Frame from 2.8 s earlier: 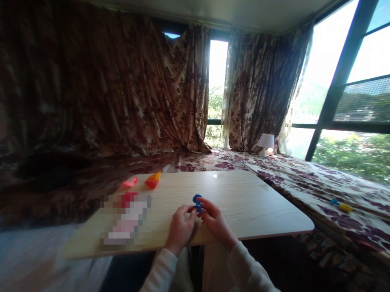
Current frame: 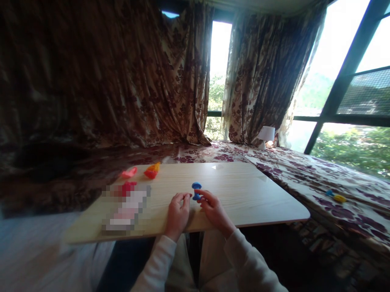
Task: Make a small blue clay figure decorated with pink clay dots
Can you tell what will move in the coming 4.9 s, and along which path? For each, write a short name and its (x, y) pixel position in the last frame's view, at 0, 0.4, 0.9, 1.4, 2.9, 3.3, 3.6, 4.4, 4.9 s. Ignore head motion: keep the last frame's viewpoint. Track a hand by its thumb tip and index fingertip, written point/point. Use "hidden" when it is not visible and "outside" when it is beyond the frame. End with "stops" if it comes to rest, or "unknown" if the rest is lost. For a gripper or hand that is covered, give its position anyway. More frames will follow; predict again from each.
blue clay figure: (196, 191) (190, 190) (193, 196) (193, 198) (192, 194) (190, 194) (190, 194) (192, 193) (196, 194)
left hand: (189, 195)/(193, 195) (194, 196)/(194, 193) (192, 202)/(192, 202) (192, 204)/(192, 203) (194, 198)/(195, 196) (195, 199)/(195, 194) (195, 198)/(194, 193) (193, 194)/(192, 195) (196, 198)/(194, 199)
right hand: (202, 200)/(194, 192) (201, 202)/(191, 193) (208, 198)/(204, 192) (203, 203)/(197, 190) (202, 193)/(198, 204) (201, 195)/(198, 202) (198, 200)/(195, 197) (198, 197)/(196, 202) (197, 198)/(197, 202)

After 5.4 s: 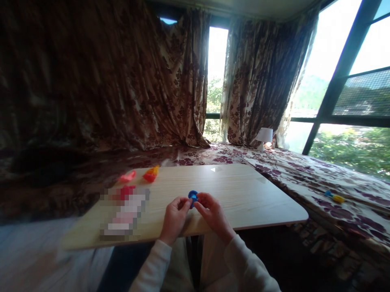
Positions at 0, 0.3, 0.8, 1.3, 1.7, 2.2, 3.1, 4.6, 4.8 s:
blue clay figure: (193, 197) (193, 198) (194, 201) (193, 203) (194, 204) (192, 194) (194, 206) stops
right hand: (195, 202)/(195, 199) (198, 200)/(196, 202) (199, 199)/(196, 202) (196, 202)/(194, 203) (198, 198)/(196, 206) (198, 204)/(193, 203) (194, 206)/(192, 196) (206, 200)/(200, 196) (205, 201)/(199, 199)

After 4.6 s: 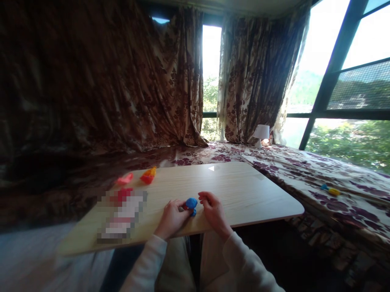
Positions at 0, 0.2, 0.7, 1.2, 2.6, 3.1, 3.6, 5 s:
pink clay lump in wrapper: (125, 178) (125, 178) (125, 178) (125, 178) (128, 180) (128, 180) hidden (185, 188)
left hand: (192, 209)/(193, 208) (192, 209)/(190, 211) (186, 212)/(185, 206) (120, 182)/(121, 183) (127, 180)/(121, 179) (128, 180)/(125, 179) unknown
right hand: (204, 199)/(198, 195) (203, 200)/(197, 198) (203, 200)/(197, 197) (202, 200)/(198, 197) (200, 202)/(196, 201) (200, 202)/(195, 202) (200, 202)/(196, 201) (196, 180)/(195, 179)

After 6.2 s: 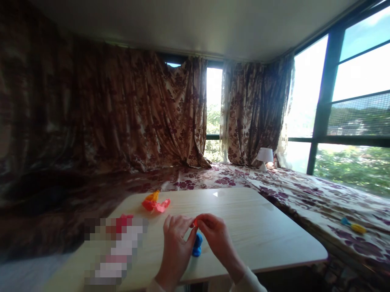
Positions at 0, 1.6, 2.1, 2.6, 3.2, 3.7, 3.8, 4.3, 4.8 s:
small pink clay piece: (194, 222) hidden hidden hidden hidden hidden hidden (170, 257) (189, 236)
left hand: (196, 226)/(198, 220) (146, 237)/(170, 217) (145, 241)/(171, 222) (155, 235)/(173, 215) (142, 236)/(162, 215) (156, 234)/(169, 215) (157, 238)/(174, 220) (163, 240)/(177, 232) (188, 238)/(190, 233)
right hand: (197, 221)/(194, 223) (145, 284)/(142, 255) outside/(140, 253) (151, 261)/(155, 230) (135, 285)/(138, 244) (143, 254)/(145, 234) (154, 236)/(152, 226) (171, 257)/(168, 265) (193, 236)/(185, 235)

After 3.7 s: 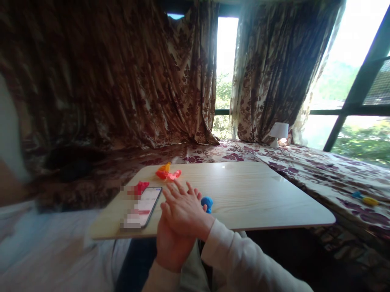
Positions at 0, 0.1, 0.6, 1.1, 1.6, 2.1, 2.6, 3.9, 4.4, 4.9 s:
small pink clay piece: hidden hidden (183, 214) (200, 199) (204, 203) (204, 207) (203, 209) (195, 203) (197, 202) (199, 202)
small pink clay piece: hidden hidden hidden hidden hidden hidden hidden (219, 196) (225, 193) (227, 198)
left hand: (170, 196)/(181, 182) (171, 200)/(185, 186) (177, 201)/(189, 195) (199, 200)/(201, 197) (203, 203)/(202, 203) (203, 203)/(205, 206) (202, 204)/(203, 206) (197, 199)/(194, 198) (202, 210)/(205, 195) (201, 200)/(201, 200)
right hand: (160, 211)/(160, 196) (168, 198)/(166, 190) (185, 214)/(182, 220) (204, 199)/(197, 198) (206, 206)/(201, 207) (207, 207)/(200, 210) (208, 204)/(205, 208) (218, 196)/(215, 199) (228, 194)/(221, 196) (231, 196)/(225, 199)

